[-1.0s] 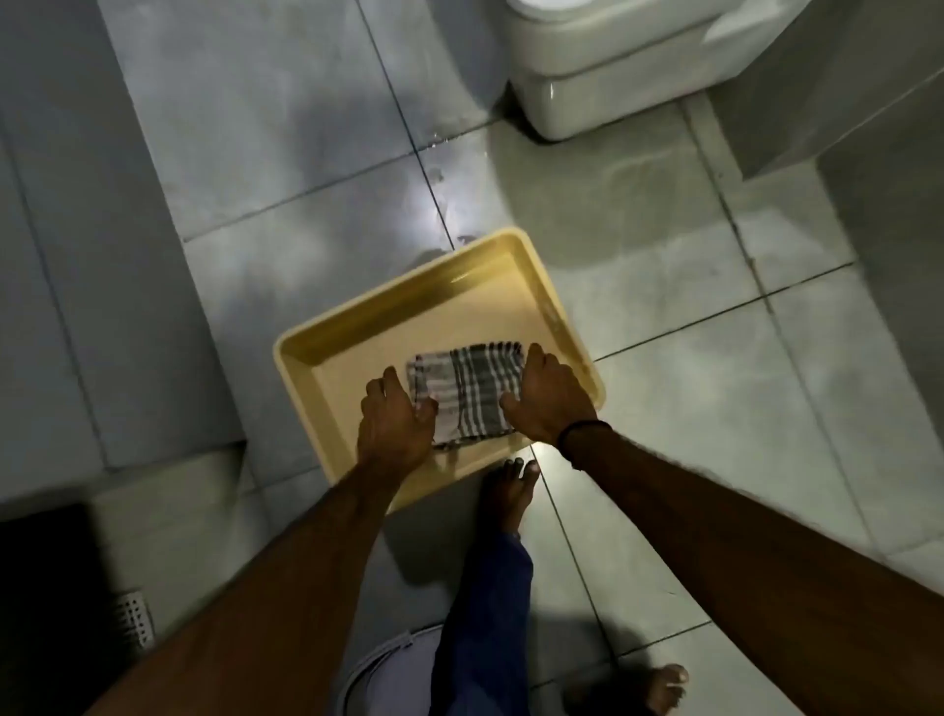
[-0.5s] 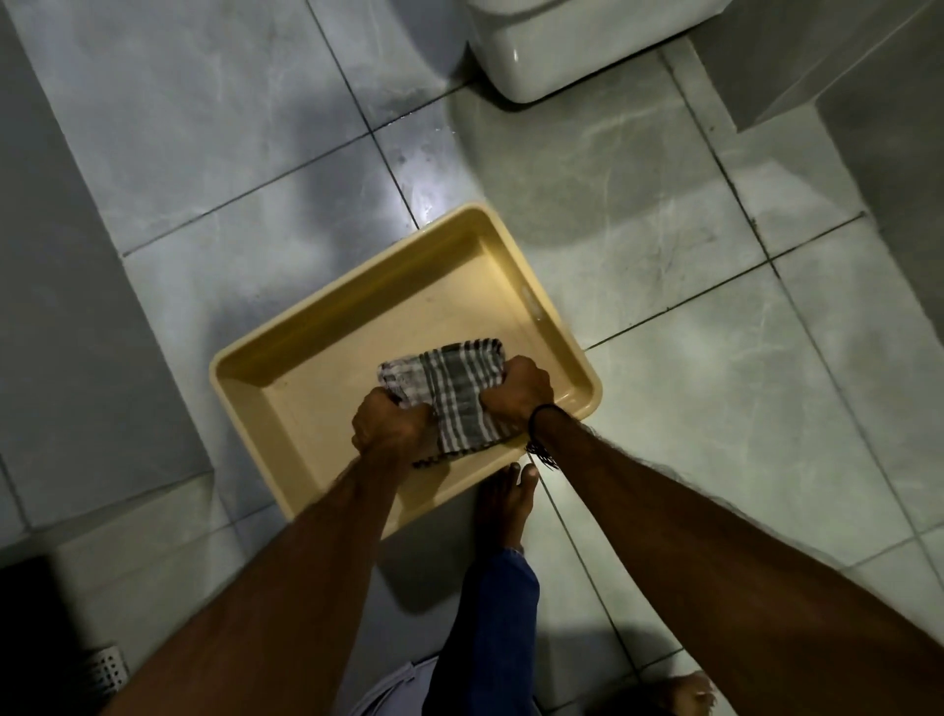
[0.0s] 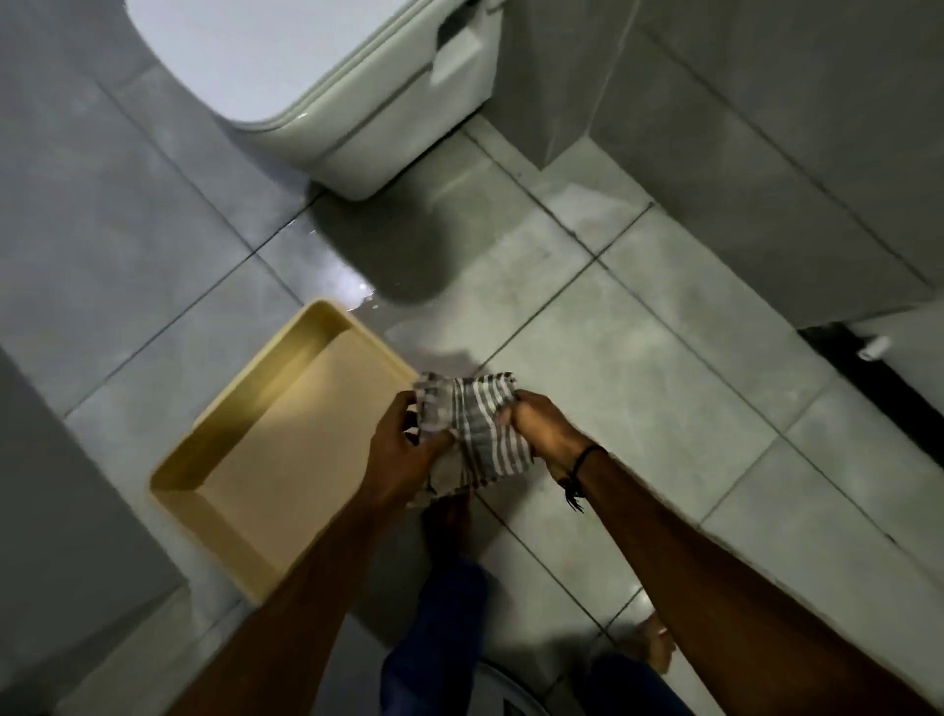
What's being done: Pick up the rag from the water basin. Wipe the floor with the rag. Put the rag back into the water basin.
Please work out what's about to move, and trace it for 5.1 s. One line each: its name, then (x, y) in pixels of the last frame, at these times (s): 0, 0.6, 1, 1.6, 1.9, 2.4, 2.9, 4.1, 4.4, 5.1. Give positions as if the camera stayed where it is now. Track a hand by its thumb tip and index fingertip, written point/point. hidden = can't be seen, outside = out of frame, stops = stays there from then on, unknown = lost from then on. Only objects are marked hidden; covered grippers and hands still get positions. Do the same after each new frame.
black and white checkered rag: (468, 433) (632, 482) (649, 482) (628, 485) (600, 530) (617, 560) (593, 526) (619, 500) (613, 533) (618, 407)
left hand: (457, 429)/(439, 397) (565, 455)/(562, 426) (543, 482)/(541, 446) (532, 490)/(528, 454) (534, 487)/(531, 450) (534, 487)/(532, 450) (534, 487)/(531, 450) (535, 486)/(533, 448) (537, 487)/(532, 449) (624, 400)/(618, 400)
right hand: (500, 422)/(484, 416) (631, 476)/(633, 466) (648, 490)/(655, 483) (587, 489)/(615, 467) (574, 549)/(591, 516) (579, 579)/(602, 545) (559, 559)/(574, 526) (588, 516)/(602, 486) (607, 557)/(606, 518) (617, 411)/(619, 395)

